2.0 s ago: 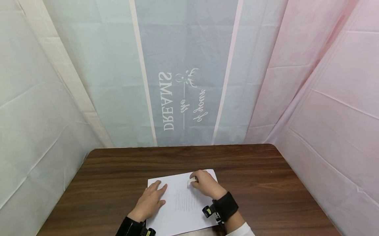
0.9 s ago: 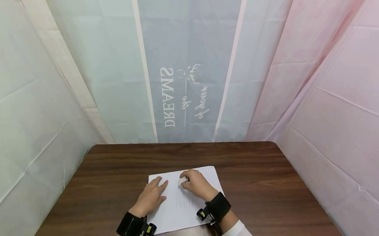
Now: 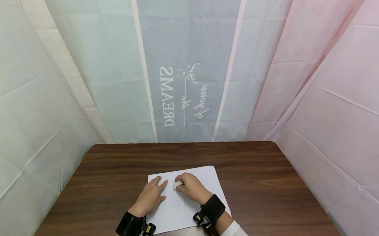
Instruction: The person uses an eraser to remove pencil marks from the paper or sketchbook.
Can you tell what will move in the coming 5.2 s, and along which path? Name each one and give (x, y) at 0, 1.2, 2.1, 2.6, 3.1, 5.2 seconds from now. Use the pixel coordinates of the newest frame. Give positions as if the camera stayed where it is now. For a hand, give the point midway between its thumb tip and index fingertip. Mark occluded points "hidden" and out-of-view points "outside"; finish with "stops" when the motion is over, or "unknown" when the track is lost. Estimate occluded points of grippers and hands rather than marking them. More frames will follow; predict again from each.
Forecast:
right hand: (177, 187) (179, 188) (182, 188) (182, 188) (183, 188) (187, 188)

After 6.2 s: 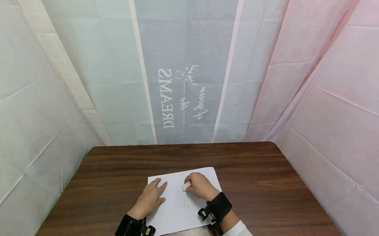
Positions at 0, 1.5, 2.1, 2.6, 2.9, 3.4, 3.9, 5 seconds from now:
white eraser: (187, 186) (189, 186) (190, 185) (191, 186) (191, 186) (192, 186) stops
right hand: (188, 189) (190, 189) (191, 189) (192, 189) (193, 189) (194, 189) (195, 189) (197, 190)

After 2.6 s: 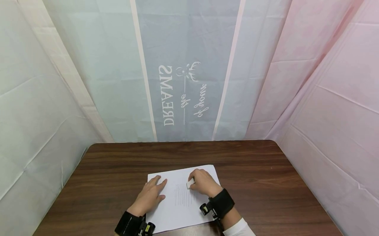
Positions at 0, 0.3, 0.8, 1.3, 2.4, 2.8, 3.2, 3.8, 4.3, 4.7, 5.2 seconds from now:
white eraser: (191, 184) (191, 184) (192, 184) (193, 184) (195, 183) (196, 183) (197, 183) (198, 183) stops
right hand: (192, 187) (193, 187) (194, 187) (195, 187) (197, 188) (199, 188) (200, 188) (201, 187) (203, 187) stops

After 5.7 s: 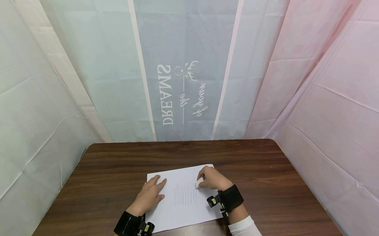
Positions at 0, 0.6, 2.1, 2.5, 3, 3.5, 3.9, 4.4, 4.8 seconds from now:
white eraser: (199, 183) (194, 178) (176, 185) (176, 186) (176, 186) (177, 186) (179, 185) stops
right hand: (201, 187) (194, 182) (175, 188) (175, 189) (177, 189) (178, 189) (178, 189) stops

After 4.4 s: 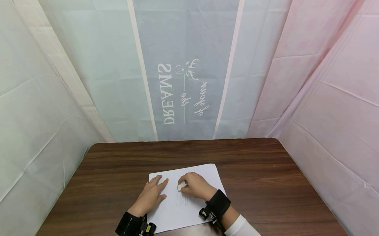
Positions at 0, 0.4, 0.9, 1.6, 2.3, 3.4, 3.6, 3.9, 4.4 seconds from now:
white eraser: (182, 186) (183, 186) (184, 186) (185, 186) (186, 185) (188, 185) stops
right hand: (182, 190) (183, 189) (184, 189) (185, 189) (187, 189) (189, 189) stops

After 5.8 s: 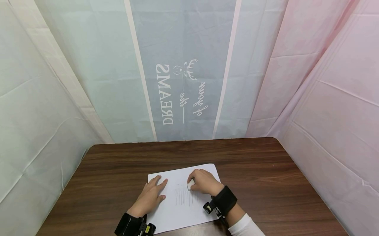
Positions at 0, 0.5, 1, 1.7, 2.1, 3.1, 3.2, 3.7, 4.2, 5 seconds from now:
white eraser: (191, 184) (191, 185) (192, 185) (193, 184) (193, 184) (195, 184) (196, 184) (197, 184) stops
right hand: (193, 188) (193, 188) (194, 188) (195, 189) (196, 189) (198, 188) (198, 188) (199, 188) (201, 188) (202, 188)

